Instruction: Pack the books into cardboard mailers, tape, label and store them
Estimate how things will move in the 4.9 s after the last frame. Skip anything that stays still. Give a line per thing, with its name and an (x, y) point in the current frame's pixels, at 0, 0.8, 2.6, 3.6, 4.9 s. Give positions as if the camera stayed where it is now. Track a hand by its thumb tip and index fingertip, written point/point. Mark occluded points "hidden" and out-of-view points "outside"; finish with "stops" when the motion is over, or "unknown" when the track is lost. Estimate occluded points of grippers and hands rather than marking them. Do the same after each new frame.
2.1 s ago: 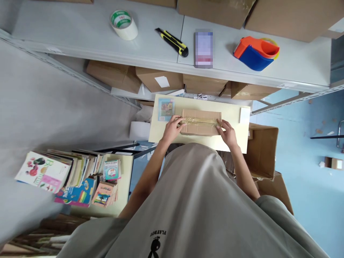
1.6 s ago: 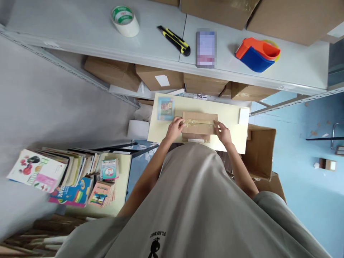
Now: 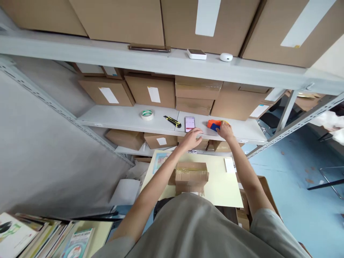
small cardboard box: (191, 178) (191, 178) (189, 176) (200, 176) (209, 170)
orange and blue tape dispenser: (216, 125) (193, 164) (200, 167) (232, 169) (229, 168)
left hand: (201, 137)/(204, 135) (190, 172)/(188, 172) (181, 175)/(178, 175) (185, 173)/(183, 174) (202, 163)/(203, 156)
right hand: (217, 128)/(220, 124) (190, 168)/(191, 168) (192, 168)/(204, 168) (223, 169)/(237, 172) (228, 168)/(233, 169)

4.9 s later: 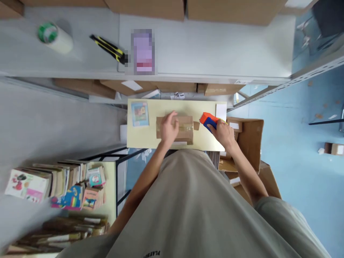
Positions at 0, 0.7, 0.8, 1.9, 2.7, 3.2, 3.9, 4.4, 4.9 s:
small cardboard box: (180, 130) (173, 134) (173, 134) (169, 127) (174, 124) (173, 118) (174, 119) (176, 123) (177, 123)
orange and blue tape dispenser: (212, 123) (198, 48) (197, 52) stops
left hand: (175, 120)/(176, 111) (195, 88)/(198, 62) (188, 99)/(188, 79) (156, 127)/(156, 131) (158, 122)/(158, 116) (158, 124)/(158, 125) (163, 128)/(164, 131) (169, 135)/(168, 134) (169, 135)/(168, 134)
right hand: (209, 124)/(216, 124) (194, 58)/(199, 47) (191, 60)/(200, 48) (189, 128)/(190, 128) (190, 120)/(193, 118) (185, 128)/(190, 125) (201, 123)/(205, 119) (198, 123)/(200, 124) (199, 125)/(202, 126)

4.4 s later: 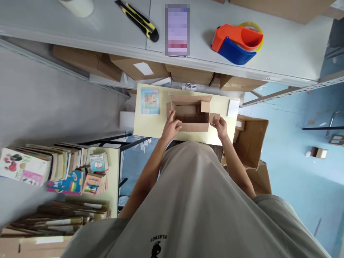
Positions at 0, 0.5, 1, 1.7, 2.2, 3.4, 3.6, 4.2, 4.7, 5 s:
blue book in translucent wrap: (150, 101) (150, 101) (150, 101) (141, 99) (133, 97) (223, 85) (199, 94) (187, 116) (192, 113) (192, 113)
left hand: (181, 126)/(181, 125) (182, 126)/(181, 125) (149, 109)/(144, 105) unknown
right hand: (215, 117)/(214, 118) (215, 118)/(215, 120) (215, 115)/(220, 110) (204, 113)/(207, 110) (193, 109)/(192, 106) (231, 97)/(230, 87) (215, 98)/(213, 91) (194, 112)/(191, 110) (219, 109)/(217, 106) (221, 115)/(219, 115)

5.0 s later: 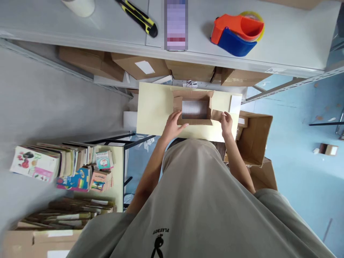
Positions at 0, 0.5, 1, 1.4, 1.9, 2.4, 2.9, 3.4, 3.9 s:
orange and blue tape dispenser: (238, 34) (238, 34) (238, 34) (238, 34) (238, 34) (238, 34) (234, 37) (221, 66) (183, 104)
left hand: (189, 123)/(183, 112) (183, 125)/(183, 114) (180, 112)/(170, 93) (176, 111)/(176, 104) (175, 107)/(175, 106) (174, 108)/(175, 107) (203, 64)/(208, 56) (202, 94)/(200, 87) (179, 118)/(178, 118)
right hand: (223, 111)/(221, 111) (210, 114)/(209, 107) (207, 108)/(212, 98) (210, 106)/(211, 107) (209, 107)/(211, 111) (208, 107)/(209, 111) (229, 46)/(242, 26) (211, 78)/(214, 74) (178, 112)/(182, 109)

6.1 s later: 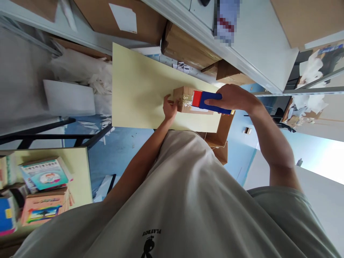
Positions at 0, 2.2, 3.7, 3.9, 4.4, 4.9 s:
small cardboard box: (191, 101) (190, 104) (195, 105) (197, 105) (175, 90) (175, 94)
orange and blue tape dispenser: (211, 102) (219, 110) (207, 103) (208, 102) (195, 100) (199, 119)
left hand: (177, 99)/(175, 95) (177, 98)/(174, 100) (180, 97)/(171, 108) (183, 97)/(173, 108) (156, 99)/(154, 103) (182, 119)/(178, 113)
right hand: (202, 102)/(216, 105) (219, 113)/(221, 113) (216, 100)/(211, 110) (217, 100)/(213, 110) (202, 99)/(196, 105) (202, 122)/(200, 123)

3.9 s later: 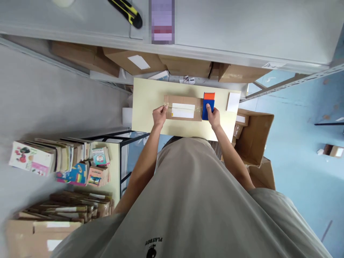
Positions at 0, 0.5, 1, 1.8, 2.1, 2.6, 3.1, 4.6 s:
small cardboard box: (184, 108) (166, 98) (166, 101) (166, 101) (166, 101) (166, 101) (166, 101) hidden
orange and blue tape dispenser: (208, 105) (192, 105) (196, 125) (203, 140) (207, 143) (216, 130) (209, 118) (207, 120)
left hand: (168, 102)/(162, 113) (153, 108)/(153, 111) (163, 122)/(165, 117) (190, 141)/(190, 142) (195, 142)/(194, 142) (184, 126)/(182, 128) (178, 113)/(177, 116) unknown
right hand: (206, 101)/(209, 112) (190, 102)/(191, 109) (191, 126)/(198, 128) (199, 148)/(203, 138) (206, 150)/(208, 139) (215, 135)/(221, 127) (206, 123)/(213, 115) (202, 124)/(207, 120)

